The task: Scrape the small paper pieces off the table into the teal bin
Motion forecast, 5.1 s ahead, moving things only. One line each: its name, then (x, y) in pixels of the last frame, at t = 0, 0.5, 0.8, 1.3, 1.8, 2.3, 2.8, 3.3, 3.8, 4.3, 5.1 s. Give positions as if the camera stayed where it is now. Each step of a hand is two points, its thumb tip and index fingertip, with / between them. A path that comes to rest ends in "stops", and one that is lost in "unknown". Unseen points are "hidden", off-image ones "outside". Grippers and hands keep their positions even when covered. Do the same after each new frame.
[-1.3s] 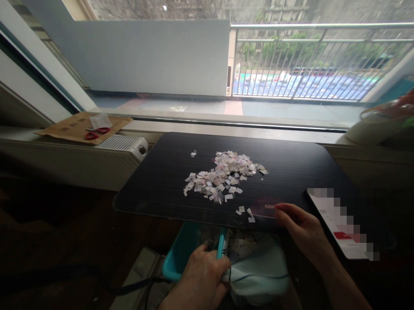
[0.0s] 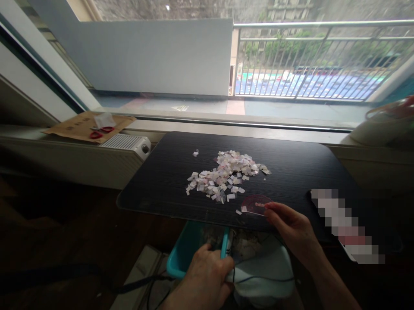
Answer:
translucent pink protractor: (256, 205) (257, 209) (256, 209) (248, 206) (260, 217) (257, 213) (248, 209) (239, 205) (238, 208) (259, 212) (242, 228)
left hand: (225, 283)/(227, 281) (224, 285)/(228, 283) (225, 284)/(228, 284) (224, 285)/(227, 284) (224, 284)/(228, 283) (222, 285)/(226, 284) (224, 286)/(226, 284) (223, 285)/(226, 284) (225, 286)/(227, 284) (225, 289)/(227, 287) (239, 294)/(236, 287)
right hand: (264, 213)/(262, 208) (269, 213)/(267, 210) (267, 214)/(265, 211) (258, 209)/(255, 207) (269, 221)/(266, 219) (265, 218)/(263, 215) (259, 215)/(257, 212) (250, 209)/(247, 206) (250, 210)/(246, 208) (269, 217)/(266, 215) (256, 226)/(252, 221)

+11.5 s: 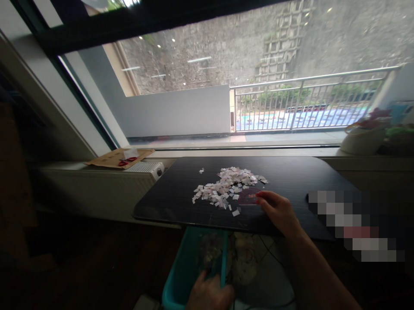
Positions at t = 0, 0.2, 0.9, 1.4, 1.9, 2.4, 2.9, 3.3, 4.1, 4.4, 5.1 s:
teal plastic bin: hidden (197, 265) (198, 265) (199, 265) (198, 265) (198, 265) (205, 264) (211, 262) stops
translucent pink protractor: (249, 198) (245, 204) (239, 202) (247, 206) (252, 208) (250, 212) (244, 203) (244, 210) (238, 215) (237, 214) (235, 203)
right hand: (257, 199)/(254, 197) (255, 203)/(252, 202) (249, 205)/(246, 202) (255, 204)/(252, 205) (262, 203)/(259, 205) (260, 206)/(256, 208) (254, 203)/(252, 201) (254, 205)/(252, 205) (248, 215)/(245, 215) (247, 215)/(243, 214) (244, 202)/(241, 202)

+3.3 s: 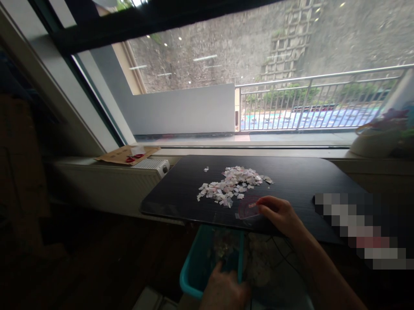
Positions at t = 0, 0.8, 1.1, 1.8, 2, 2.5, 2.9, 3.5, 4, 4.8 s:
translucent pink protractor: (248, 209) (242, 214) (242, 213) (240, 202) (241, 202) (241, 202) (241, 201) (240, 207) (245, 212) (239, 202)
left hand: (242, 295)/(241, 295) (244, 292)/(240, 294) (243, 294)/(240, 294) (241, 292)/(237, 292) (240, 293)/(236, 295) (240, 293)/(235, 296) (242, 294)/(235, 296) (241, 295)/(235, 295) (235, 300)/(234, 293) (241, 293)/(238, 294)
right hand: (259, 205)/(256, 205) (252, 214)/(249, 214) (252, 214)/(248, 213) (249, 202)/(246, 201) (251, 201)/(249, 201) (251, 201)/(248, 202) (250, 202)/(248, 202) (250, 205)/(247, 206) (254, 205)/(252, 208) (249, 204)/(246, 203)

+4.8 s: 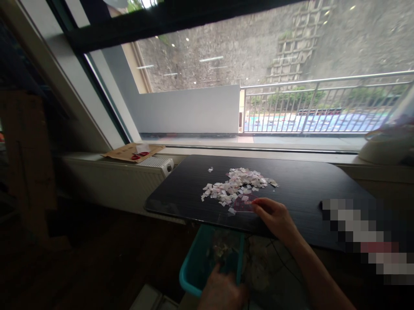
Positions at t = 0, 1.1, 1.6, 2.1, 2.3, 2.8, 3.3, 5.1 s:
translucent pink protractor: (243, 204) (254, 196) (256, 197) (258, 203) (257, 203) (262, 202) (263, 202) (244, 205)
right hand: (254, 206)/(251, 205) (259, 200)/(257, 199) (265, 198)/(262, 195) (268, 201)/(263, 200) (269, 200)/(265, 199) (272, 201)/(268, 199) (274, 201)/(269, 199) (255, 209)/(251, 206)

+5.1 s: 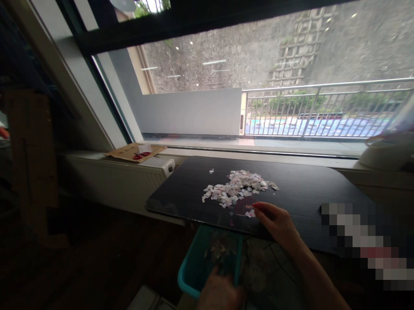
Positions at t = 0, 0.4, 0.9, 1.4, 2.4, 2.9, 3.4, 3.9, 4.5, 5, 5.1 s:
teal plastic bin: hidden (212, 260) (212, 260) (212, 259) (198, 258) (197, 258) hidden hidden (211, 260) stops
translucent pink protractor: (245, 208) (240, 211) (238, 217) (238, 217) (265, 218) (264, 221) (246, 192) (246, 204) (241, 206) (237, 211) (236, 213)
right hand: (255, 211)/(251, 208) (250, 215)/(247, 212) (249, 220)/(246, 218) (249, 221)/(246, 218) (276, 217)/(273, 220) (274, 216)/(272, 219) (253, 195)/(249, 193) (256, 206)/(251, 204) (251, 211)/(246, 209) (248, 214)/(242, 213) (248, 215)/(242, 214)

